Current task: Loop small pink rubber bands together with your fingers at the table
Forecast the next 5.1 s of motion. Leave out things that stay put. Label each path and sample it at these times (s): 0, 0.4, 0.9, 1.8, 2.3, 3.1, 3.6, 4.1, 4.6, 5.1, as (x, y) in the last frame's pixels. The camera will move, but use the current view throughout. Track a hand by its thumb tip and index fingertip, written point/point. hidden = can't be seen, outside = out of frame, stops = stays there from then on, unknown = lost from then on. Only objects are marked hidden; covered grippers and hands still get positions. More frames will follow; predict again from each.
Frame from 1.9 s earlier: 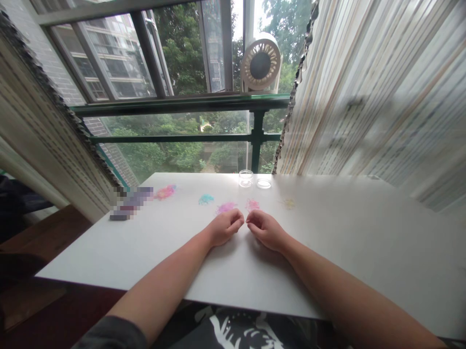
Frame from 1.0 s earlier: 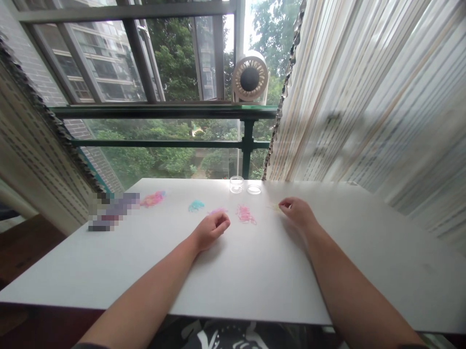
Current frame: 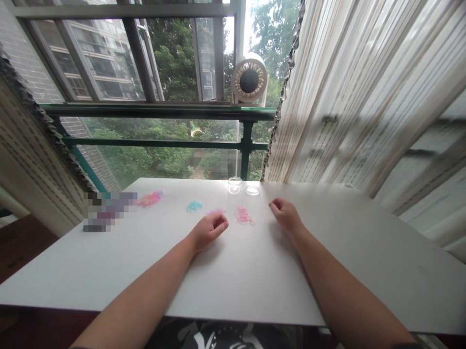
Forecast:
small pink rubber band: hidden hidden hidden hidden hidden (158, 210) (213, 217) (241, 231) (239, 233) (240, 229)
left hand: (227, 225)/(225, 229) (215, 216)/(214, 220) (132, 213)/(134, 210) (145, 210)/(145, 209) (149, 210)/(151, 207) (158, 212)/(160, 214) (211, 218)/(212, 218) (240, 234)/(242, 231) (239, 235)/(239, 232) (237, 234)/(238, 230)
right hand: (271, 206)/(271, 210) (240, 241)/(250, 244) (239, 241)/(250, 244) (239, 239)/(249, 242) (239, 239)/(249, 243) (240, 241)/(247, 243) (239, 240)/(244, 242) (237, 235)/(240, 239) (238, 233)/(243, 237) (239, 230)/(244, 234)

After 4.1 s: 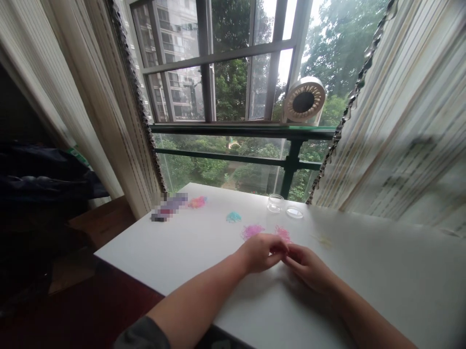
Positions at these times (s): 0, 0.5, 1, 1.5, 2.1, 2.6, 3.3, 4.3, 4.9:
left hand: (284, 257)/(287, 255) (283, 258)/(282, 255) (280, 256)/(281, 253) (279, 250)/(278, 247) (278, 249)/(277, 246) (278, 254)/(280, 250) stops
right hand: (281, 258)/(283, 263) (282, 255)/(286, 262) (283, 253)/(288, 258) (285, 249)/(287, 253) (285, 253)/(285, 252) (285, 251)/(286, 255) (281, 254)/(281, 251) (281, 254)/(282, 257) (284, 253)/(285, 257)

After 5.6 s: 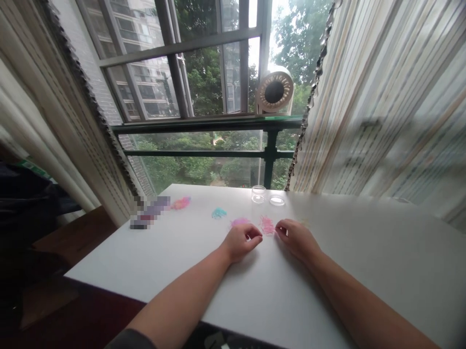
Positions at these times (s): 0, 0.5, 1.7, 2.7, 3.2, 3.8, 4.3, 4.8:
small pink rubber band: hidden hidden hidden hidden (180, 212) (198, 212) (239, 222) (266, 238)
left hand: (262, 240)/(263, 239) (262, 242)/(263, 240) (187, 214)/(182, 209) (185, 215)/(181, 211) (181, 216)/(180, 215) (197, 212)/(194, 210) (240, 225)/(237, 222) (271, 239)/(272, 238)
right hand: (279, 230)/(278, 234) (278, 231)/(279, 234) (265, 251)/(277, 258) (265, 251)/(275, 260) (266, 252)/(274, 260) (265, 252)/(273, 259) (268, 254)/(270, 257) (266, 241)/(269, 245)

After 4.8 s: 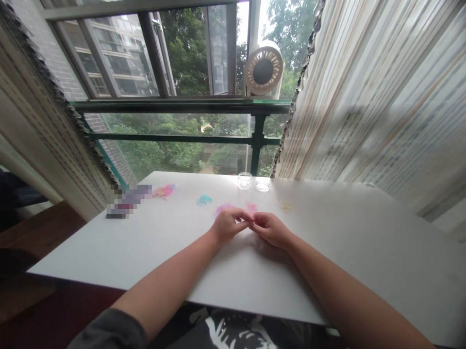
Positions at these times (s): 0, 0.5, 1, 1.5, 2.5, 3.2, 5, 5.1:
small pink rubber band: (249, 222) (249, 221) (248, 220) (248, 218) (264, 208) hidden hidden hidden
left hand: (254, 223)/(254, 222) (247, 220)/(247, 219) (244, 219)/(244, 218) (246, 220)/(245, 217) (243, 216)/(242, 213) (243, 217)/(242, 216) (173, 206)/(170, 202) (171, 206)/(171, 203)
right hand: (249, 226)/(251, 229) (250, 224)/(252, 230) (253, 222)/(252, 228) (251, 224)/(251, 223) (267, 208)/(266, 212) (249, 236)/(260, 240) stops

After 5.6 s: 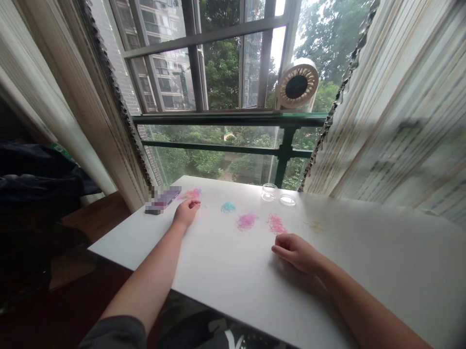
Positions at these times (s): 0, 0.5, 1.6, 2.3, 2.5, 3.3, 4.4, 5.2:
small pink rubber bands, tangled: (200, 204) (204, 204) (274, 236) (273, 237) (273, 237) (272, 235) (273, 240) (273, 242)
left hand: (199, 205)/(199, 204) (203, 205)/(204, 203) (273, 238)/(273, 235) (271, 240)/(272, 236) (272, 240)/(274, 236) (270, 238)/(271, 238) (272, 241)/(272, 240) (271, 243)/(271, 243)
right hand: (272, 249)/(284, 255) (272, 249)/(283, 254) (274, 239)/(278, 242) (275, 241)/(278, 246) (275, 241)/(278, 246) (274, 244)/(274, 241) (273, 245)/(276, 246) (273, 245)/(278, 248)

